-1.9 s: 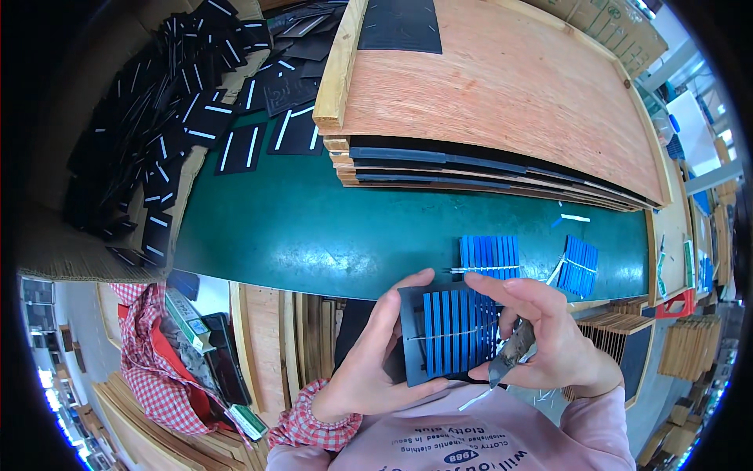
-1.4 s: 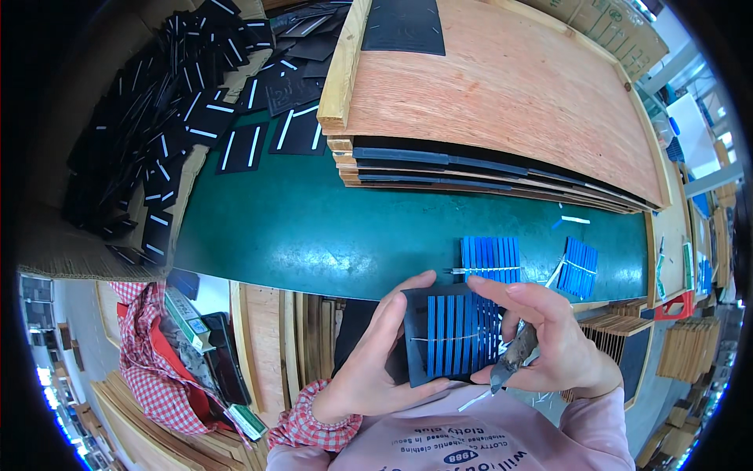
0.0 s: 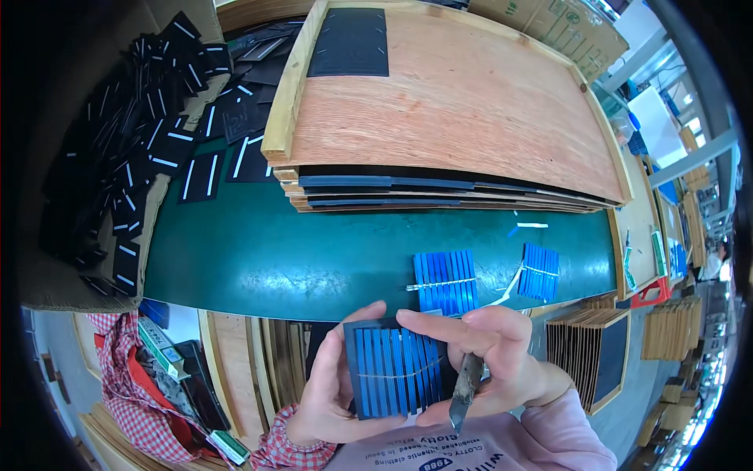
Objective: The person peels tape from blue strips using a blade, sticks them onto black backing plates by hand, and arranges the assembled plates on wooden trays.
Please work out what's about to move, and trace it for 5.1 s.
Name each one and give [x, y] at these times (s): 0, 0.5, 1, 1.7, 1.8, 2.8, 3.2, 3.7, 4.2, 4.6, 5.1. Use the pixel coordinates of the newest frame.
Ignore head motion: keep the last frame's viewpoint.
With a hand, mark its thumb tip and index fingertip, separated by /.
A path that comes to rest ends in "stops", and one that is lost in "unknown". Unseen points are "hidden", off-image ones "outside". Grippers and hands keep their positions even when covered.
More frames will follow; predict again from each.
utility knife: [466, 386] [456, 382] [485, 347] [492, 337] [491, 339] [454, 188] [429, 122] [392, 94] [435, 187] [464, 263] [487, 338]
black backing plate: [394, 369] [387, 367] [393, 369] [403, 373] [403, 373] [429, 413] [382, 111] [353, 94] [344, 93] stops
set of linked blue strips: [399, 371] [392, 370] [395, 369] [403, 372] [403, 373] [453, 417] hidden hidden hidden hidden hidden
black backing plate: hidden hidden hidden hidden hidden hidden hidden [232, 135] [329, 341] [405, 347] [317, 314]
left hand: [409, 417]/[342, 316] [404, 416]/[330, 320] [397, 419]/[337, 325] [416, 415]/[401, 396] [417, 414]/[402, 395] [403, 409]/[417, 341] [257, 139]/[244, 99] [236, 163]/[223, 107] [355, 382]/[277, 246] [419, 399]/[386, 283] [331, 366]/[276, 278]
right hand: [430, 416]/[456, 315] [424, 415]/[448, 308] [446, 375]/[439, 366] [440, 365]/[455, 297] [438, 365]/[454, 299] [515, 416]/[435, 394] [417, 171]/[393, 97] [378, 124]/[367, 81] [424, 282]/[401, 247] [422, 370]/[433, 339] [471, 342]/[478, 331]

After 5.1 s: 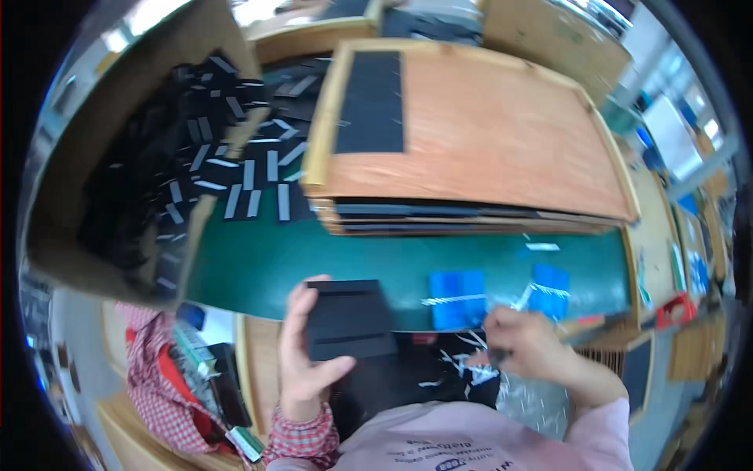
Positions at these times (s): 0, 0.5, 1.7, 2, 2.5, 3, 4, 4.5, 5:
utility knife: [498, 352] [488, 316] [480, 362] [478, 363] [471, 377] [471, 379] [492, 328] [491, 347] [483, 344]
black backing plate: [349, 319] [367, 328] [420, 351] [420, 351] [413, 359] [411, 360] [427, 368] [415, 364] [415, 351]
set of linked blue strips: [458, 298] [460, 302] [430, 346] [428, 347] [415, 359] [414, 360] [429, 367] [416, 364] [417, 351]
left hand: [357, 364]/[318, 288] [369, 368]/[337, 296] [421, 389]/[385, 315] [422, 391]/[384, 315] [421, 400]/[381, 309] [420, 405]/[364, 320] [431, 415]/[419, 382] [427, 407]/[409, 384] [390, 358]/[348, 310]
right hand: [484, 356]/[490, 346] [473, 332]/[479, 275] [454, 384]/[471, 284] [455, 387]/[473, 281] [442, 398]/[463, 305] [440, 406]/[468, 308] [454, 361]/[461, 316] [447, 358]/[465, 300] [451, 350]/[464, 296]

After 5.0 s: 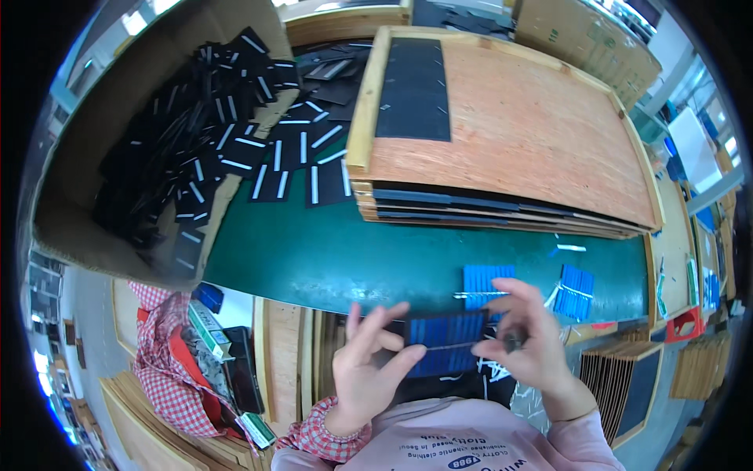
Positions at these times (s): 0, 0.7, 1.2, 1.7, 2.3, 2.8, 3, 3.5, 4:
utility knife: [513, 340] [521, 210] [448, 163] [516, 302] [520, 334] [477, 362] [490, 345] [515, 310] [522, 361]
black backing plate: [445, 345] [466, 193] [417, 160] [414, 149] stops
black backing plate: [291, 151] [289, 156] [288, 160] [311, 264] [457, 383] [460, 353] [433, 328] [410, 319] [453, 345]
set of linked blue strips: [489, 288] [489, 288] [489, 288] [489, 288] [489, 288] [489, 288] [489, 288] [493, 295] [471, 342]
left hand: [415, 351]/[377, 299] [308, 157]/[274, 142] [278, 172]/[258, 146] [319, 301]/[317, 302] [446, 432]/[424, 324] [457, 411]/[430, 300] [438, 384]/[392, 278] [417, 369]/[363, 270] [450, 390]/[414, 298]
right hand: [479, 345]/[497, 289] [495, 264]/[480, 188] [438, 198]/[424, 144] [488, 306]/[471, 288] [482, 347]/[474, 337] [472, 371]/[484, 348] [489, 392]/[493, 369] [500, 322]/[513, 265] [488, 383]/[513, 304]

